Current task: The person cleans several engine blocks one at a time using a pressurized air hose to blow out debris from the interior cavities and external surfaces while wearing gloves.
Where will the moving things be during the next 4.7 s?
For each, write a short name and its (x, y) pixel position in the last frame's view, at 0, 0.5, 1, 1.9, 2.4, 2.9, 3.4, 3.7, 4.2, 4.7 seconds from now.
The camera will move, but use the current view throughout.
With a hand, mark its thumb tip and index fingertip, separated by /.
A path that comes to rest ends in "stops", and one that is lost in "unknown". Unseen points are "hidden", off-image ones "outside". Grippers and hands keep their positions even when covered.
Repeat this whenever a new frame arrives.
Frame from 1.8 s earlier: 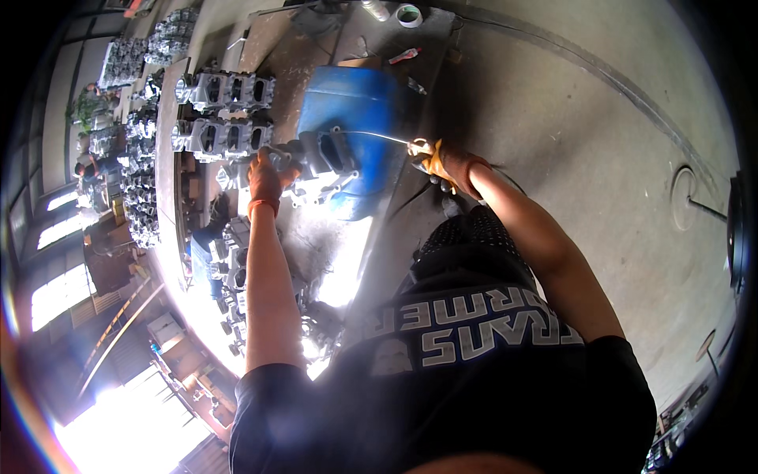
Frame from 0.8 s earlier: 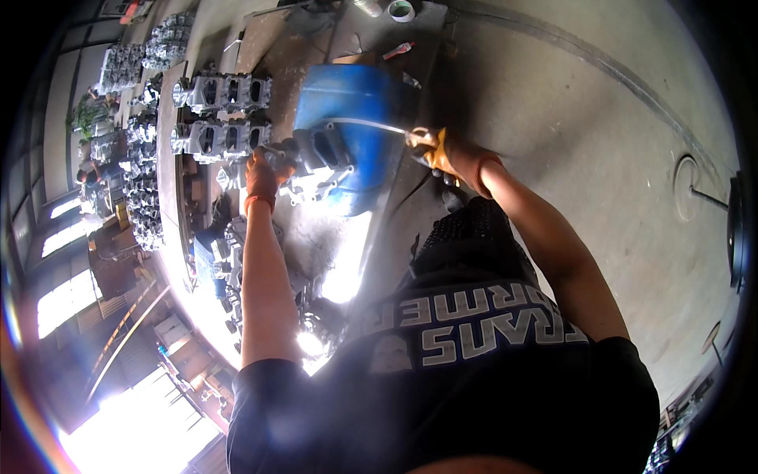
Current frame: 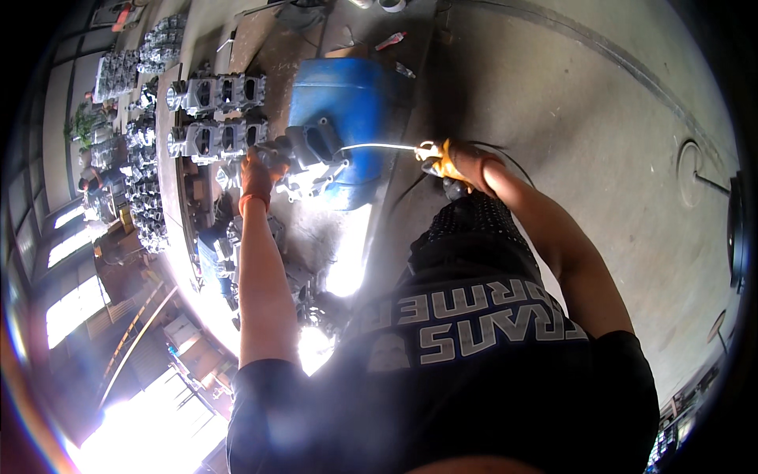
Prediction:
air blow gun with long nozzle and hose: (428, 152) (431, 154) (430, 154) (392, 125) (435, 116) (382, 118) (391, 109) (384, 115) (390, 135) (380, 120)
left hand: (283, 168)/(263, 149) (282, 168)/(260, 149) (285, 167)/(257, 147) (261, 159)/(260, 153) (272, 163)/(268, 177) (292, 168)/(270, 157) (293, 168)/(269, 156) (293, 167)/(266, 154) (286, 160)/(269, 154) (290, 168)/(269, 158)
right hand: (425, 165)/(422, 158) (432, 169)/(425, 161) (434, 170)/(429, 163) (400, 141)/(403, 130) (433, 132)/(430, 136) (385, 127)/(382, 132) (379, 127)/(377, 125) (390, 129)/(388, 130) (392, 139)/(390, 135) (383, 138)/(374, 127)

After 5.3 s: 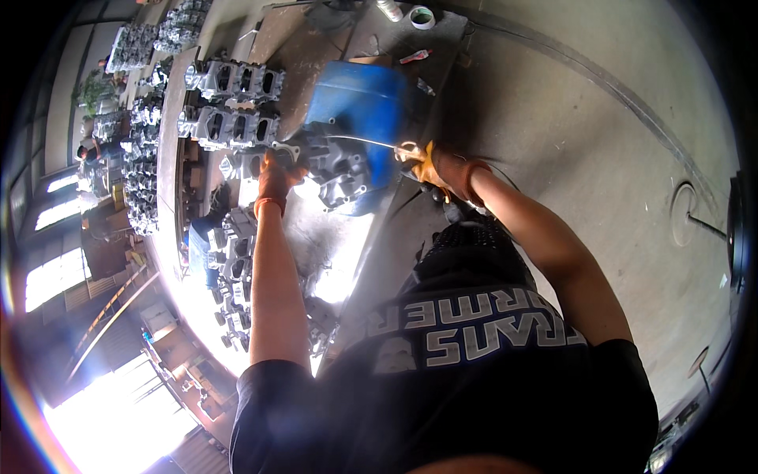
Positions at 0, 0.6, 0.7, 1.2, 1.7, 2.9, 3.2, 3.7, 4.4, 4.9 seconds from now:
gray cast metal engine housing: (328, 167) (325, 164) (323, 163) (329, 162) (319, 162) (299, 125) (304, 111) stops
air blow gun with long nozzle and hose: (407, 153) (422, 153) (439, 154) (450, 149) (453, 128) (430, 99) (464, 102) (458, 89) (459, 104) (459, 103)
left hand: (302, 167)/(279, 153) (302, 163)/(279, 147) (290, 155)/(278, 143) (280, 161)/(280, 167) (301, 173)/(312, 165) (305, 105)/(287, 113) (305, 92)/(284, 104) (308, 86)/(287, 93) (285, 88)/(266, 107) (288, 89)/(277, 99)
right hand: (423, 185)/(408, 166) (432, 169)/(434, 158) (443, 168)/(446, 159) (451, 170)/(453, 156) (463, 144)/(462, 130) (444, 127)/(443, 113) (460, 113)/(455, 117) (450, 91)/(442, 96) (453, 102)/(448, 117) (451, 105)/(449, 118)

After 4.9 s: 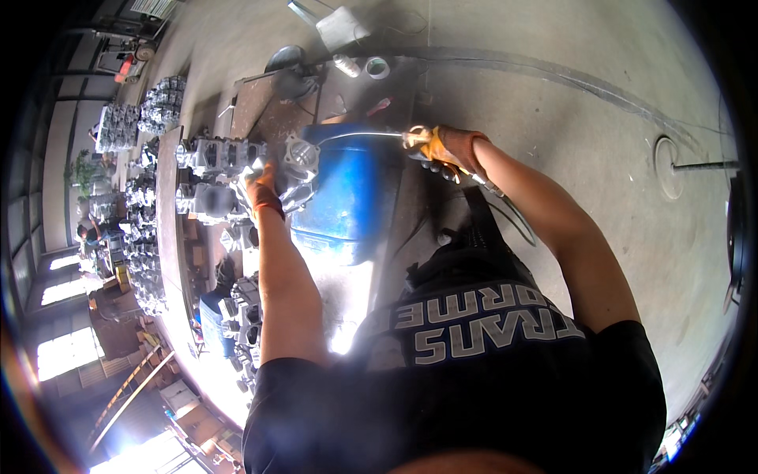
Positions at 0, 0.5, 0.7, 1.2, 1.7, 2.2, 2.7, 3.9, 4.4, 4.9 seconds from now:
gray cast metal engine housing: (283, 177) (278, 183) (277, 181) (276, 178) (279, 174) (278, 177) (276, 192) stops
air blow gun with long nozzle and hose: (416, 139) (417, 145) (417, 147) (413, 143) (409, 139) (396, 138) (385, 160) (405, 163) (411, 156) (402, 192)
left hand: (268, 161)/(260, 171) (262, 169)/(259, 179) (256, 162)/(261, 175) (260, 155)/(256, 173) (261, 161)/(254, 179) (269, 158)/(253, 173) (262, 177)/(259, 184) (258, 192)/(257, 197) (259, 189)/(259, 193) (254, 190)/(255, 197)
right hand: (409, 142)/(411, 154) (411, 147)/(414, 161) (414, 149)/(413, 162) (414, 157)/(410, 164) (409, 150)/(404, 157) (393, 153)/(390, 155) (403, 175)/(384, 165) (415, 175)/(415, 163) (416, 164)/(413, 164) (424, 206)/(425, 188)

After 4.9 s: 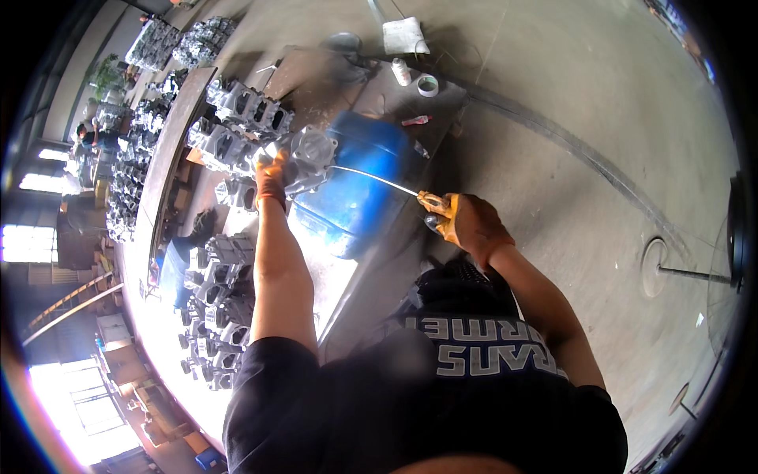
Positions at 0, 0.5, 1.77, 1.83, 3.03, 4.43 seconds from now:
gray cast metal engine housing: (297, 161) (304, 157) (329, 149) (324, 153) (344, 165) (342, 166)
air blow gun with long nozzle and hose: (430, 200) (441, 183) (471, 222) (471, 226) (462, 190) (432, 172)
left hand: (283, 147)/(279, 154) (295, 144)/(290, 150) (343, 164)/(332, 146) (336, 174)/(331, 151) (311, 175)/(312, 177) (312, 168)/(313, 172)
right hand: (446, 220)/(451, 204) (449, 207)/(453, 188) (473, 232)/(475, 220) (481, 234)/(480, 225) (458, 202)/(453, 199) (423, 193)/(417, 185)

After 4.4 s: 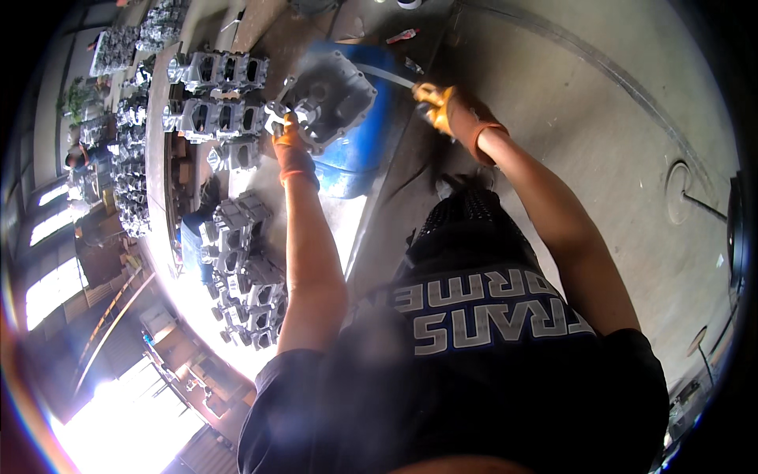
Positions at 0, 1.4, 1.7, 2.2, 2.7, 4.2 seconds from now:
air blow gun with long nozzle and hose: (426, 94) (411, 80) (394, 93) (399, 98) (438, 84) (422, 108)
left hand: (290, 114)/(294, 117) (291, 107)/(297, 120) (290, 107)/(295, 121) (290, 100)/(291, 114) (302, 123)/(296, 131) (275, 128)/(302, 126)
right hand: (420, 119)/(412, 110) (412, 95)/(415, 91) (409, 108)/(415, 99) (415, 110)/(419, 101) (444, 100)/(453, 94) (432, 127)/(424, 113)

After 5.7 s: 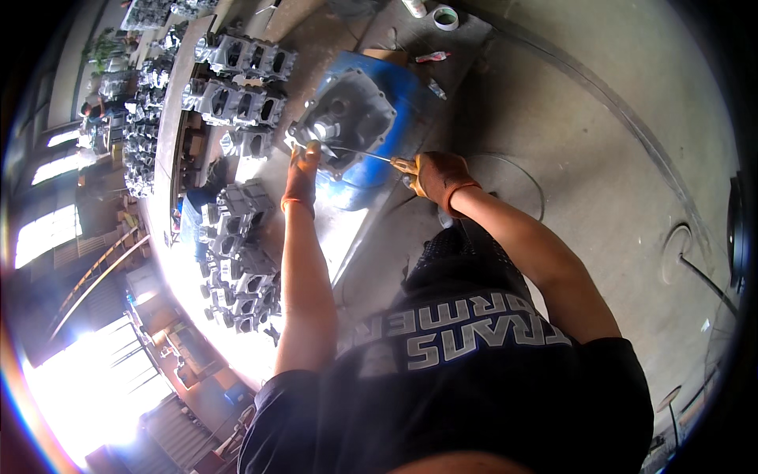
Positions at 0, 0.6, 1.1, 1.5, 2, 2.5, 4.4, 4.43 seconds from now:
gray cast metal engine housing: (343, 122) (344, 122) (343, 121) (357, 118) (272, 126) (316, 157) (233, 139) (230, 144)
air blow gun with long nozzle and hose: (403, 165) (435, 132) (466, 117) (466, 137) (486, 141) (425, 117) (397, 145) (396, 137)
left hand: (310, 144)/(309, 142) (318, 143)/(301, 141) (317, 145)/(309, 141) (333, 124)/(326, 114) (297, 118)/(302, 119) (349, 156)/(342, 149) (214, 138)/(211, 144) (213, 141)/(210, 148)
right hand: (416, 181)/(423, 167) (441, 152)/(447, 138) (459, 143)/(454, 132) (474, 148)/(473, 140) (485, 141)/(474, 135) (446, 136)/(439, 119) (402, 162)/(396, 154) (398, 159)/(396, 153)

